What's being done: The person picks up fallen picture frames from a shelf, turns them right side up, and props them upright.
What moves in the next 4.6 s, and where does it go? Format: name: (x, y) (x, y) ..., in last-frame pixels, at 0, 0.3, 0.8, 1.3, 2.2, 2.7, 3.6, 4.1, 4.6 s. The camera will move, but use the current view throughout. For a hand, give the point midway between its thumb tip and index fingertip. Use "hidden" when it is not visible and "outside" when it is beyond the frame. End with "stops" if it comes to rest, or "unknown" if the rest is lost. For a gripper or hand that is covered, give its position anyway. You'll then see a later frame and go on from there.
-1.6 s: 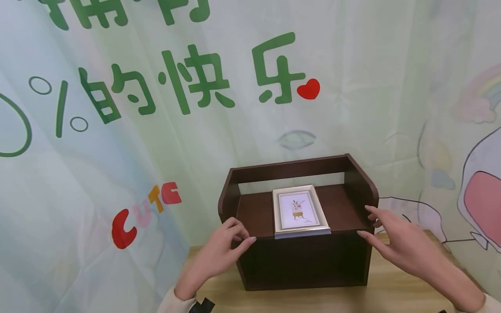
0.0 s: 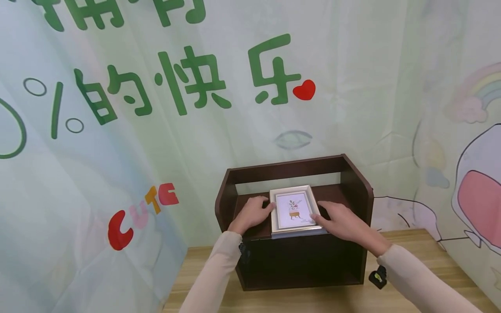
silver picture frame with plant print: (294, 210) (294, 209) (294, 209) (293, 205) (288, 195) (286, 190) stops
left hand: (262, 199) (263, 199) (264, 203) (261, 193) (255, 184) (253, 181) (254, 183) (254, 189) (256, 185)
right hand: (304, 209) (302, 210) (303, 212) (304, 206) (302, 197) (300, 194) (301, 195) (300, 195) (299, 201)

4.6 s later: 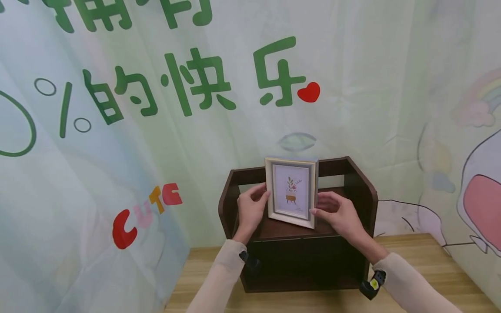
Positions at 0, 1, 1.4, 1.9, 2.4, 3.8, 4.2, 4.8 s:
left hand: (260, 186) (269, 182) (271, 181) (272, 182) (266, 182) (284, 184) (282, 182) (287, 181)
right hand: (303, 202) (290, 215) (282, 219) (281, 220) (282, 220) (288, 203) (283, 201) (292, 199)

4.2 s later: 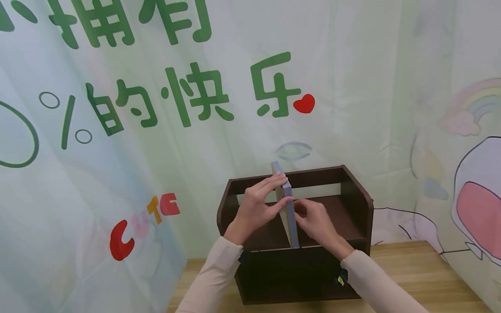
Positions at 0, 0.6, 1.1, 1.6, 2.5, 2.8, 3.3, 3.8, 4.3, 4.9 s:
silver picture frame with plant print: (287, 204) (288, 205) (298, 205) (307, 204) (304, 203) (304, 203) (304, 202) (305, 202) (299, 203) (289, 202)
left hand: (279, 190) (284, 188) (299, 186) (315, 188) (292, 177) (281, 179) (282, 184) (278, 187) (267, 194) (256, 204)
right hand: (281, 209) (289, 207) (301, 208) (307, 212) (306, 214) (305, 219) (298, 219) (304, 217) (311, 209) (304, 202)

